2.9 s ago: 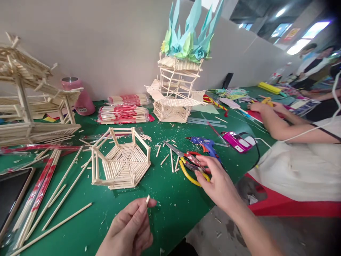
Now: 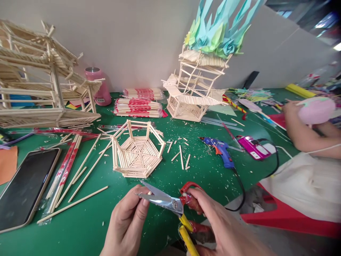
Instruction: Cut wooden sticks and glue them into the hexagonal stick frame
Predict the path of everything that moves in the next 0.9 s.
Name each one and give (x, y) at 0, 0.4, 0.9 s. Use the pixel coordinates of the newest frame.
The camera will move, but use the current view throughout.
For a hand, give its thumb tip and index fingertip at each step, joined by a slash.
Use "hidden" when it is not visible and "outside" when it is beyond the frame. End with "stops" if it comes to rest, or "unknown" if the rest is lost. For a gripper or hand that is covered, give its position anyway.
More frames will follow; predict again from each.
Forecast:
left hand: (154, 197)/(159, 199) (147, 201)/(154, 209) (146, 203)/(151, 216)
right hand: (191, 240)/(183, 190) (191, 245)/(180, 196) (185, 250)/(177, 205)

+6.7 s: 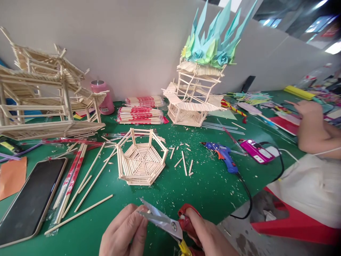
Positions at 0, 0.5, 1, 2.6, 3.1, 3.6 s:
scissors with red and yellow handles: hidden hidden (192, 216) hidden hidden (174, 232)

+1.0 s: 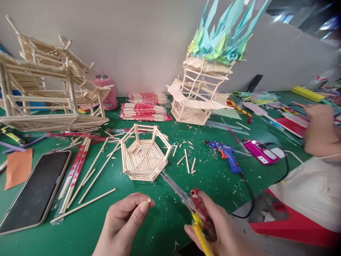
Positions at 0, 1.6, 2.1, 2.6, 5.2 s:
scissors with red and yellow handles: (194, 212) hidden hidden (176, 227) (179, 228)
left hand: (148, 203)/(152, 210) (142, 206)/(148, 202) (141, 205)/(148, 202) (140, 207)/(148, 206) (147, 211)/(158, 213)

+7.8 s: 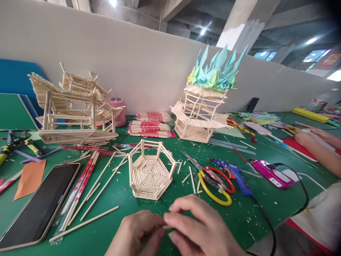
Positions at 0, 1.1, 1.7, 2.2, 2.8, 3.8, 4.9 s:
short wooden stick: (167, 227) (143, 183) (147, 184) (148, 184) (148, 184) (154, 183) (182, 216)
left hand: (163, 224)/(169, 238) (135, 183)/(140, 181) (137, 184)/(143, 186) (136, 186)/(142, 187) (136, 184)/(141, 189) (143, 182)/(148, 185) (184, 215)/(193, 221)
right hand: (178, 226)/(166, 219) (158, 183)/(150, 184) (158, 184)/(151, 177) (160, 185)/(156, 182) (157, 185)/(154, 185) (157, 185)/(154, 180) (217, 187)/(215, 177)

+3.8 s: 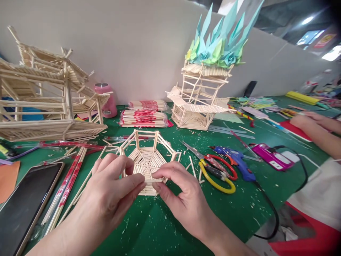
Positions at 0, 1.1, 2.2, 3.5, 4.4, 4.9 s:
short wooden stick: (151, 181) (188, 218) (188, 219) (188, 227) (184, 226) (182, 230)
scissors with red and yellow handles: (211, 168) (212, 167) hidden (219, 255) (229, 249) outside
left hand: (137, 180)/(144, 183) (192, 219)/(201, 221) (191, 223)/(201, 222) (198, 228)/(204, 250) (186, 226)/(195, 242) (186, 231)/(199, 231)
right hand: (155, 182)/(151, 177) (220, 175)/(217, 165) unknown

